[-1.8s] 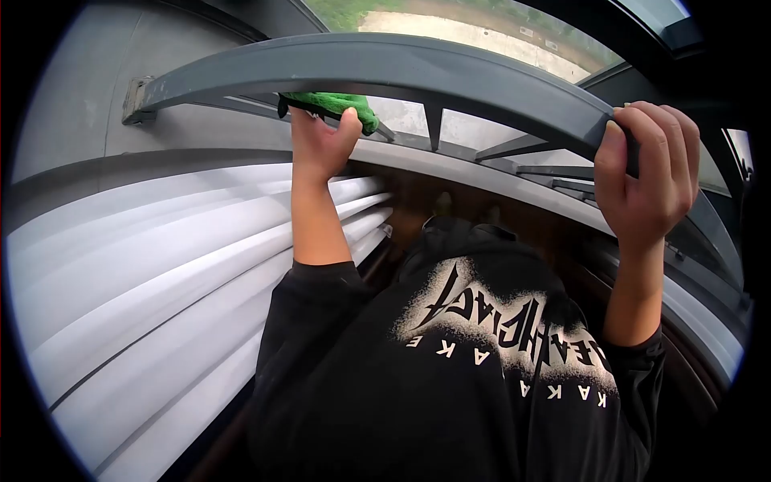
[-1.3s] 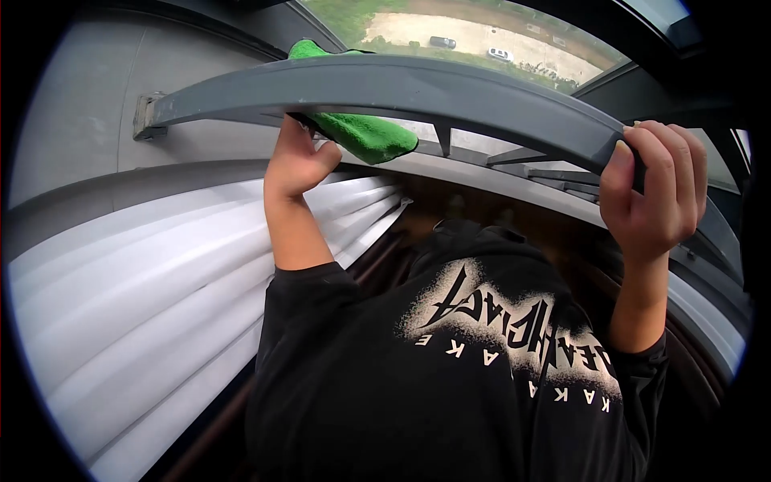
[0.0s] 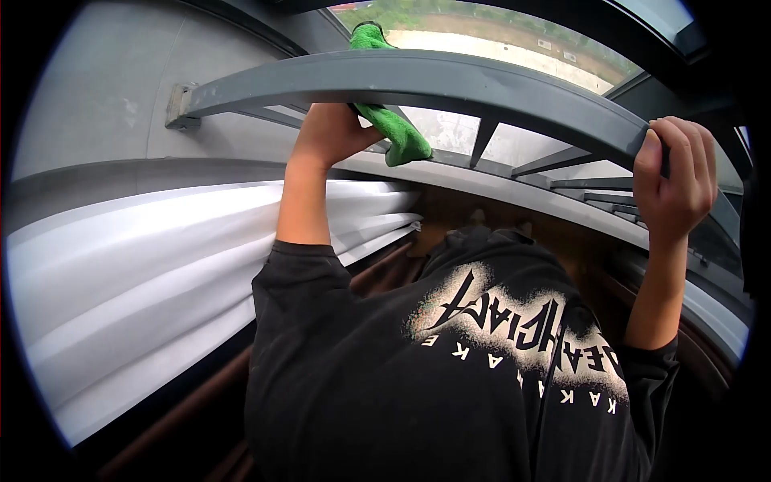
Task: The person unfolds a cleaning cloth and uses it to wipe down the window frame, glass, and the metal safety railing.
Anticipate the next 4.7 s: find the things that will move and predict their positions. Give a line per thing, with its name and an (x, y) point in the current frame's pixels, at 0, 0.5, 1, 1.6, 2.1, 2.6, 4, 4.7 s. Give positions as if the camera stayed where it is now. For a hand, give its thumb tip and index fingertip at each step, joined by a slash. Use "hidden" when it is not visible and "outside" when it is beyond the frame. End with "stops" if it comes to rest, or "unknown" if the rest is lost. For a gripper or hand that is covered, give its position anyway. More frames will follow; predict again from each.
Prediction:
green and black cleaning cloth: (385, 117) (411, 124) (401, 82) (435, 138) (417, 77) (442, 150) (440, 153) (413, 92)
left hand: (387, 121)/(379, 89) (405, 80)/(394, 72) (423, 103)/(410, 92) (426, 111)/(418, 101) (403, 97)/(401, 94) (438, 150)/(437, 147) (440, 153)/(437, 153) (363, 95)/(358, 86)
right hand: (658, 129)/(658, 129) (666, 140)/(667, 130) (680, 159)/(680, 137) (672, 135)/(671, 126) (676, 148)/(675, 128) (661, 164)/(667, 141) (671, 149)/(673, 136) (684, 162)/(689, 152)

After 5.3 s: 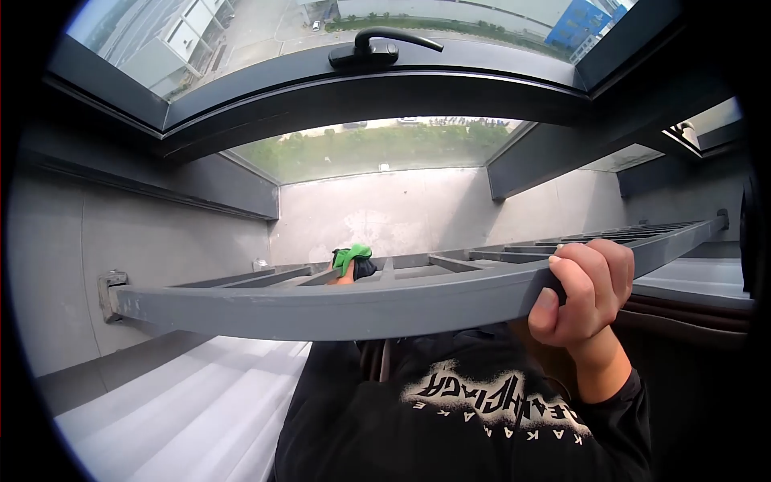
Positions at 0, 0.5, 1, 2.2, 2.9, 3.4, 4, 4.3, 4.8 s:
green and black cleaning cloth: (353, 260) (322, 315) (436, 302) (396, 254) (398, 244) (394, 255) (398, 256) (406, 243) (419, 293)
left hand: (341, 266)/(333, 260) (322, 321)/(306, 301) (423, 284)/(393, 269) (399, 255)/(395, 253) (387, 261)/(380, 261) (391, 256)/(387, 255) (392, 261)/(383, 259) (380, 261)/(375, 257) (372, 264)/(376, 259)
right hand: (550, 284)/(560, 260) (555, 292)/(565, 286) (676, 295)/(687, 284) (665, 237)/(667, 215) (673, 234)/(677, 219) (667, 233)/(669, 214) (675, 234)/(680, 222) unknown

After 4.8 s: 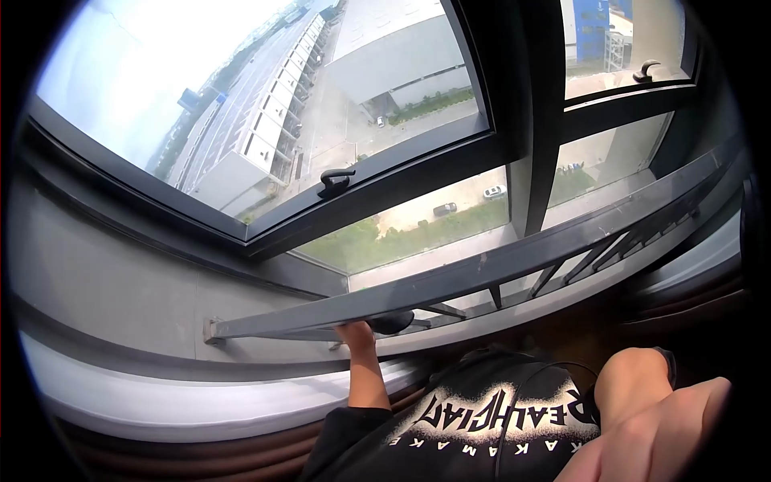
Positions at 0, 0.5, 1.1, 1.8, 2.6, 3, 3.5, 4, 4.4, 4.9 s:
green and black cleaning cloth: (388, 323) (389, 323) (388, 322) (357, 292) (423, 313) (417, 313) (375, 309) (432, 317) (413, 318) (374, 319)
left hand: (349, 303)/(354, 301) (348, 302)/(356, 304) (358, 303)/(350, 296) (352, 305)/(348, 302) (423, 313)/(420, 313) (407, 313)/(405, 312) (371, 313)/(366, 308) (428, 319)/(426, 315) (390, 315)/(387, 307) (351, 303)/(344, 297)

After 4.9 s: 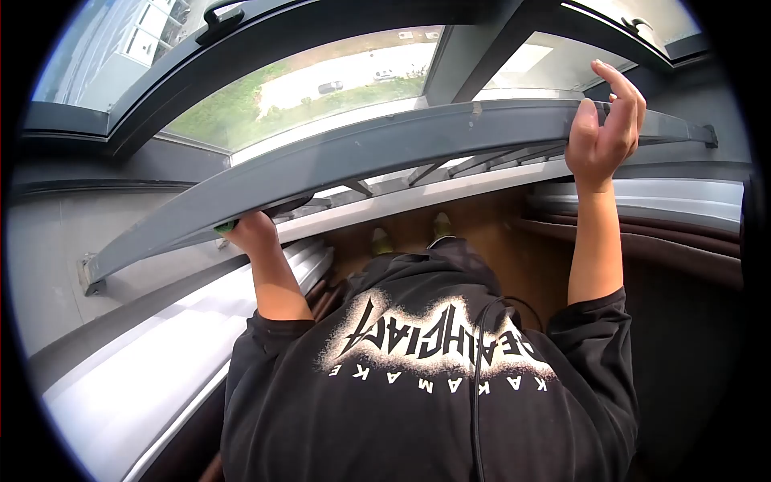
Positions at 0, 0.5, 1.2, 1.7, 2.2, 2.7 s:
green and black cleaning cloth: (271, 208) (258, 233) (345, 196) (351, 191) (366, 131) (382, 189)
left hand: (237, 189)/(227, 182) (220, 280)/(214, 241) (346, 213)/(306, 187) (337, 200)/(305, 167) (336, 152)/(329, 145) (332, 148)/(318, 150)
right hand: (593, 104)/(596, 70) (665, 127)/(675, 114) (664, 101)/(663, 93) (663, 105)/(661, 97) (675, 116)/(675, 114) (673, 118)/(676, 118)

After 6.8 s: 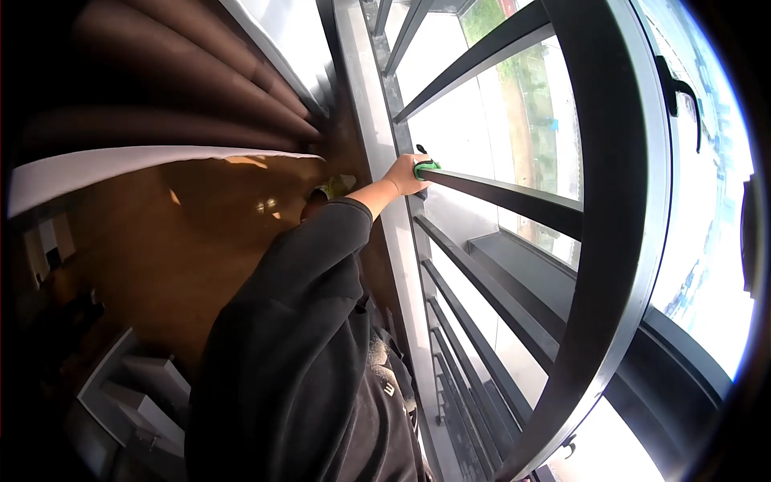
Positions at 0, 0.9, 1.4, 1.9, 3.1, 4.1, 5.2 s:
green and black cleaning cloth: (425, 167) (430, 170) (434, 172) (544, 205) (460, 211) (514, 316) (498, 347)

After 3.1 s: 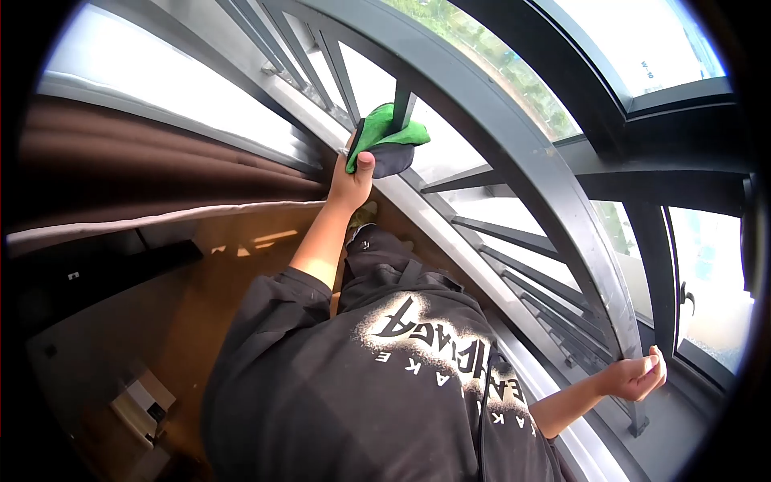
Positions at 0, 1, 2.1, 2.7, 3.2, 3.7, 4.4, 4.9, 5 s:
green and black cleaning cloth: (385, 140) (483, 179) (513, 223) (514, 146) (464, 191) (462, 191) (473, 185) (445, 198) (448, 196)
left hand: (366, 159)/(374, 130) (478, 200)/(488, 174) (506, 170)/(506, 158) (508, 166)/(508, 149) (464, 197)/(462, 191) (465, 203)/(463, 195) (476, 200)/(480, 190) (449, 205)/(449, 199) (453, 205)/(452, 199)
right hand: (657, 360)/(655, 350) (651, 355)/(651, 348) (647, 352)/(647, 348) (647, 364)/(649, 356) (645, 381)/(647, 373) (651, 372)/(653, 366) (648, 372)/(647, 369) (649, 375)/(656, 366) (649, 376)/(657, 366)

